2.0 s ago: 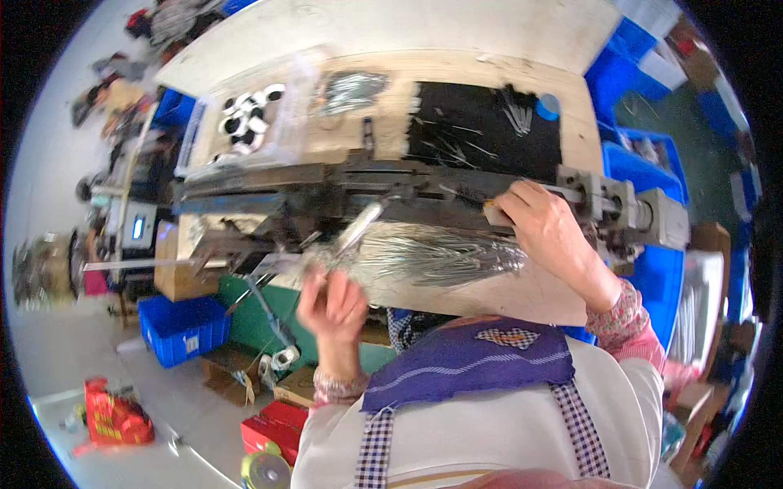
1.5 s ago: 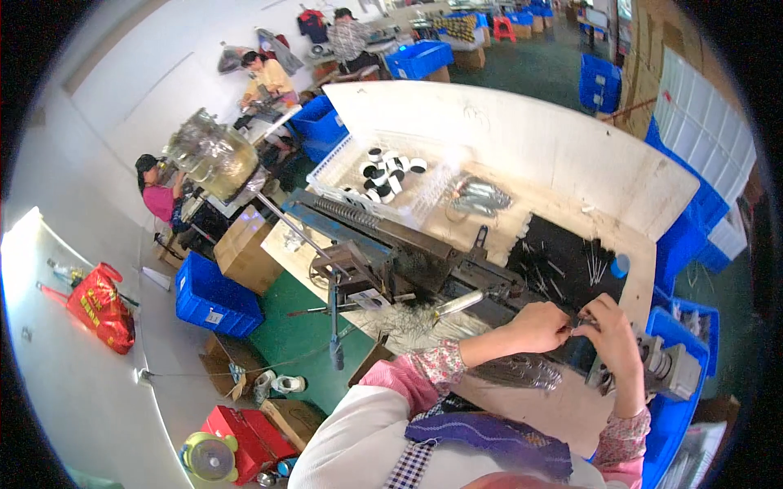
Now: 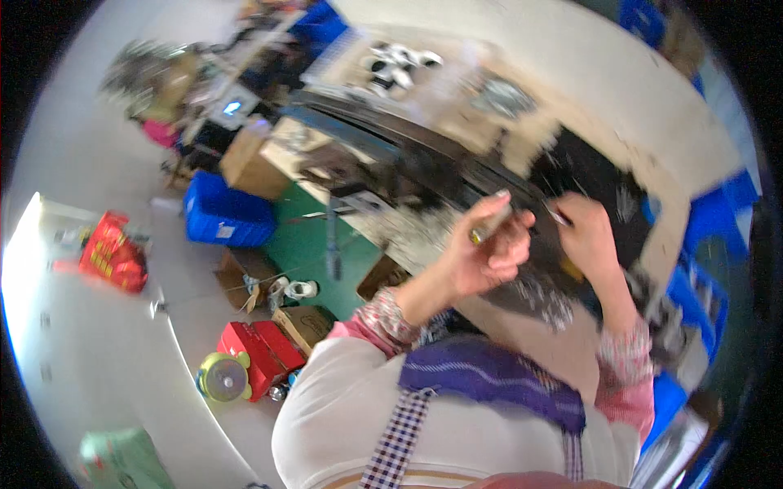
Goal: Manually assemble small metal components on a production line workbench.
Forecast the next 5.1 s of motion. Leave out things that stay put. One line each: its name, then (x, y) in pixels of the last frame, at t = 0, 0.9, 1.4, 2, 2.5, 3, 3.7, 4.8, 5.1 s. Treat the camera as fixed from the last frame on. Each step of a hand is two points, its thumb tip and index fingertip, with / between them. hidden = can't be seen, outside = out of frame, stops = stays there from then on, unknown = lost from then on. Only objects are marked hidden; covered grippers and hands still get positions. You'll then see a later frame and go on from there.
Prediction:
small yellow bristle tray: (571, 269) (565, 265) (587, 268) (624, 275) (619, 220) (565, 217) (567, 225) (558, 219) (559, 218)
flat gray metal blade: (557, 216) (570, 256) (563, 254) hidden hidden (572, 214) (591, 204) (568, 215) (572, 204)
sliding clamp with silver lever handle: (492, 222) (519, 246) stops
tuft of black bristles: hidden (403, 201) (563, 271) (560, 221) (568, 226) (565, 219) (564, 226) (555, 218) (558, 217)
left hand: (501, 197)/(532, 225) (392, 201)/(404, 208) (561, 277)/(553, 297) (562, 224)/(565, 239) (570, 231)/(572, 246) (564, 223)/(567, 239) (561, 219)/(581, 248) (527, 201)/(567, 216) (518, 202)/(563, 221)
right hand: (561, 220)/(552, 208) (573, 265)/(580, 259) (567, 261)/(575, 255) (634, 278)/(637, 269) (627, 218)/(626, 205) (583, 224)/(574, 206) (580, 221)/(571, 208) (580, 221)/(581, 212) (585, 213)/(584, 202)

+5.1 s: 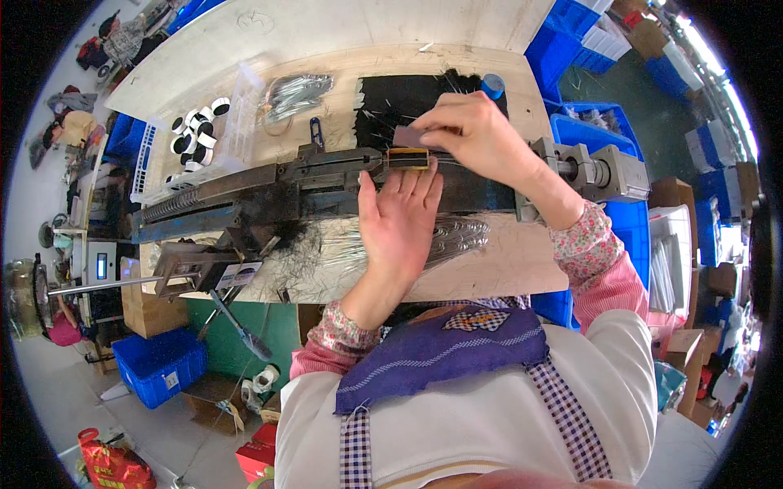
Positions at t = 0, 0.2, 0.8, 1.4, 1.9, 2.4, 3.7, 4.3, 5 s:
small yellow bristle tray: (407, 158) (406, 160) (405, 158) (436, 168) (458, 215) stops
flat gray metal blade: (411, 137) (410, 148) (414, 136) (472, 237) (432, 237) (470, 230) (441, 122) (421, 146) (377, 155)
blue-gray machine lever: (256, 345) (256, 345) (256, 345) (256, 345) (236, 332) (278, 334) stops
looped wire brush stem: (436, 159) (436, 159) (436, 159) (436, 159) (436, 159) (436, 159) (405, 112) hidden hidden
looped wire brush stem: hidden hidden hidden hidden hidden (444, 246) hidden (395, 150) hidden
tuft of black bristles: (407, 158) (406, 161) (405, 157) (415, 155) (415, 155) (415, 155) (389, 108) hidden hidden
left hand: (361, 172)/(416, 157) (355, 176)/(409, 157) (348, 176)/(402, 169) (406, 172)/(426, 177) (248, 318)/(208, 317) (324, 270)/(309, 247) (387, 270)/(394, 274) (382, 176)/(382, 166) (397, 212)/(387, 202)
right hand: (429, 135)/(421, 127) (427, 142)/(419, 134) (435, 147)/(430, 131) (475, 236)/(472, 220) (444, 239)/(438, 231) (486, 230)/(477, 222) (465, 128)/(465, 125) (414, 158)/(407, 143) (388, 165)/(387, 156)

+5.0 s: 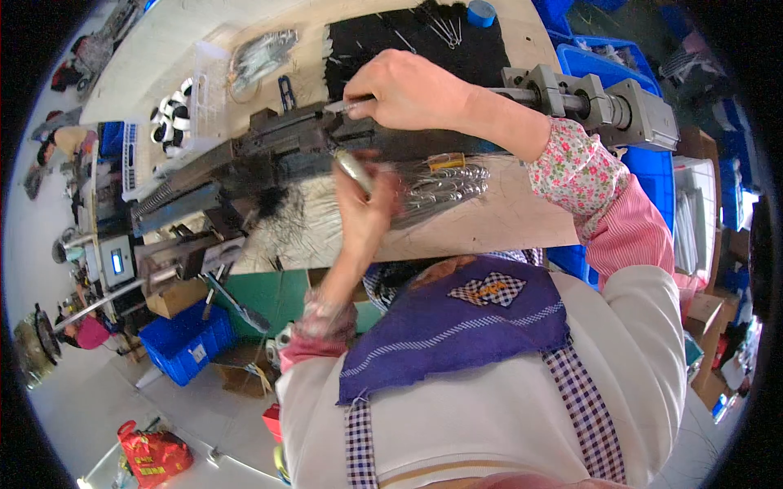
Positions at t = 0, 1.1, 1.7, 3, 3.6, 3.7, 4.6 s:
small yellow bristle tray: (447, 161) (513, 155) (574, 116) hidden (374, 109) stops
flat gray metal blade: (345, 105) hidden (564, 99) hidden (379, 100) (362, 101) (374, 79)
tuft of black bristles: hidden hidden (408, 127) hidden (373, 112) (367, 112) (374, 103)
left hand: (376, 165)/(367, 154) (271, 243)/(266, 236) (411, 131)/(425, 152) (345, 114)/(414, 86) (322, 124)/(398, 87) (318, 124)/(397, 89) (304, 132)/(380, 103)
right hand: (359, 114)/(359, 104) (525, 138)/(527, 132) (570, 89)/(551, 89) (390, 100)/(376, 87) (402, 92)/(391, 84) (392, 93)/(383, 87) (404, 97)/(398, 75)

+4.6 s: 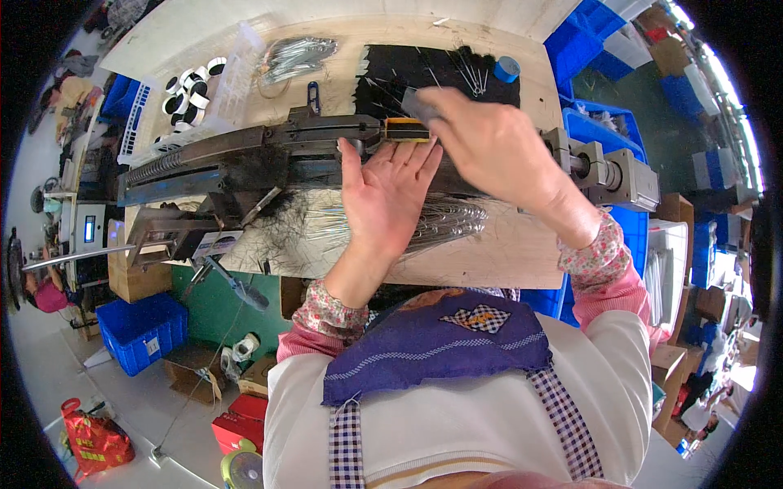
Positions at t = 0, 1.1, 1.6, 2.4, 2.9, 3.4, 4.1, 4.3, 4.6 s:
small yellow bristle tray: (407, 130) (456, 150) (456, 150) hidden hidden hidden hidden hidden hidden
flat gray metal blade: (420, 106) (491, 219) (606, 180) (452, 150) (410, 132) (367, 116) (354, 134) (382, 125) (381, 126)
sliding clamp with silver lever handle: (383, 192) (383, 192) (383, 192) (319, 166) hidden hidden (297, 185) (297, 185) (333, 181)
blue-gray machine lever: (251, 295) (233, 274) (241, 291) hidden hidden hidden hidden (243, 304) (243, 304)
left hand: (336, 139)/(413, 129) (265, 253)/(222, 240) (266, 267)/(232, 254) (264, 178)/(271, 195) (439, 145)/(434, 140) (352, 170)/(343, 156) (331, 193)/(343, 206) (304, 190)/(337, 208) (309, 159)/(372, 166)
right hand: (443, 129)/(442, 108) (495, 221)/(487, 207) (575, 169)/(572, 164) (483, 156)/(481, 148) (431, 150)/(438, 128) (372, 133)/(378, 121) (392, 134)/(386, 129) (391, 135)/(393, 123) (394, 133)/(394, 124)

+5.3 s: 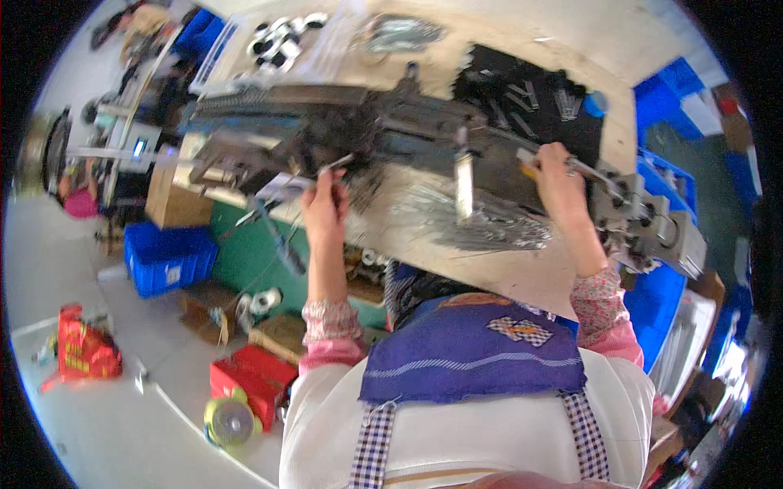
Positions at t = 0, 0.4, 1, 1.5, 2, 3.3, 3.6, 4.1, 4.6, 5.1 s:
small yellow bristle tray: (530, 171) (546, 246) (522, 124) (513, 134) (507, 136) (509, 143) (524, 167) stops
flat gray metal blade: (527, 156) (551, 228) (512, 104) (521, 103) (517, 131) hidden (513, 243) (654, 239) (553, 229) (536, 155)
sliding clamp with silver lever handle: (464, 185) (464, 185) (464, 185) (464, 185) (464, 185) (464, 185) (464, 185) (464, 185) (464, 185) (474, 152)
blue-gray machine lever: (290, 254) (290, 254) (290, 254) (290, 254) (290, 254) (290, 254) (290, 254) (232, 262) (293, 256) (293, 256)
looped wire brush stem: hidden hidden hidden hidden hidden hidden hidden (574, 211) (496, 230) (448, 121)
tuft of black bristles: (336, 167) (536, 166) (507, 135) (514, 138) (507, 138) (514, 132) (517, 138) (517, 138) (517, 138) (508, 132)
left hand: (323, 169)/(340, 173) (534, 168)/(532, 192) (503, 136)/(514, 152) (492, 126)/(538, 138) (449, 126)/(515, 132) (472, 120)/(501, 144) (514, 178)/(521, 171) (241, 258)/(204, 254) (481, 259)/(484, 241) (468, 168)/(489, 185)
right hand: (545, 167)/(545, 148) (553, 237)/(558, 224) (535, 125)/(528, 108) (523, 126)/(513, 116) (543, 138)/(535, 126) (535, 166)/(543, 154) (530, 241)/(527, 233) (631, 223)/(626, 218) (534, 219)/(528, 211) (558, 165)/(559, 157)

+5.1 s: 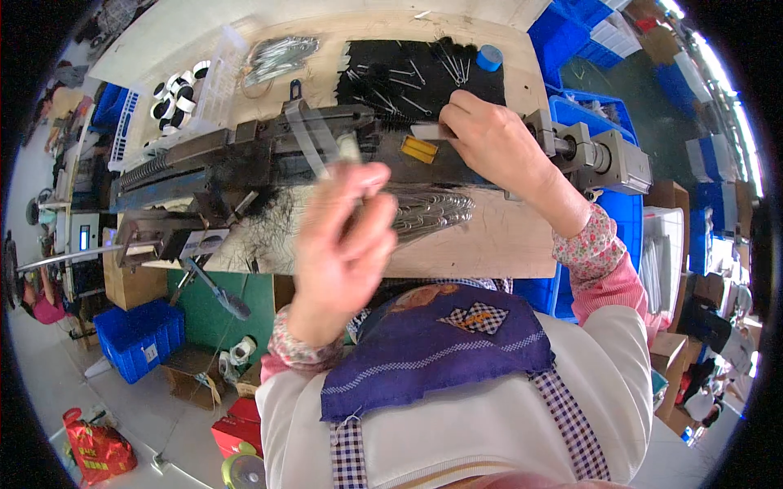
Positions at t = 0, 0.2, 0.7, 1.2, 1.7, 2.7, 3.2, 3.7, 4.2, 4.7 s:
small yellow bristle tray: (418, 149) (418, 149) (418, 149) (418, 149) (442, 146) (500, 142) (383, 120) (402, 117) (390, 122) (387, 118)
flat gray metal blade: (428, 131) (436, 131) (430, 123) (367, 116) (398, 168) hidden hidden (402, 84) (399, 112) (397, 110)
sliding clamp with silver lever handle: (350, 153) (352, 184) (352, 184) (352, 184) (352, 184) (352, 184) (352, 184) (352, 184) hidden hidden
looped wire brush stem: (307, 134) (223, 221) (286, 179) (347, 145) (398, 123) (398, 123) hidden hidden hidden hidden
tuft of black bristles: hidden hidden hidden hidden hidden (415, 123) (388, 119) (400, 121) (389, 124) (386, 121)
left hand: (336, 173)/(365, 181) (241, 238)/(254, 226) (431, 139)/(424, 138) (309, 172)/(356, 183) (308, 204)/(321, 219) (423, 121)/(433, 141) (393, 122)/(407, 133) (368, 109)/(424, 102) (333, 131)/(401, 116) (333, 121)/(401, 114)
right hand: (454, 132)/(453, 123) (457, 137)/(461, 134) (444, 137)/(440, 115) (377, 126)/(375, 114) (409, 157)/(400, 146) (514, 125)/(503, 114) (398, 111)/(384, 103) (407, 101)/(390, 88) (424, 109)/(416, 98) (421, 110)/(411, 102)

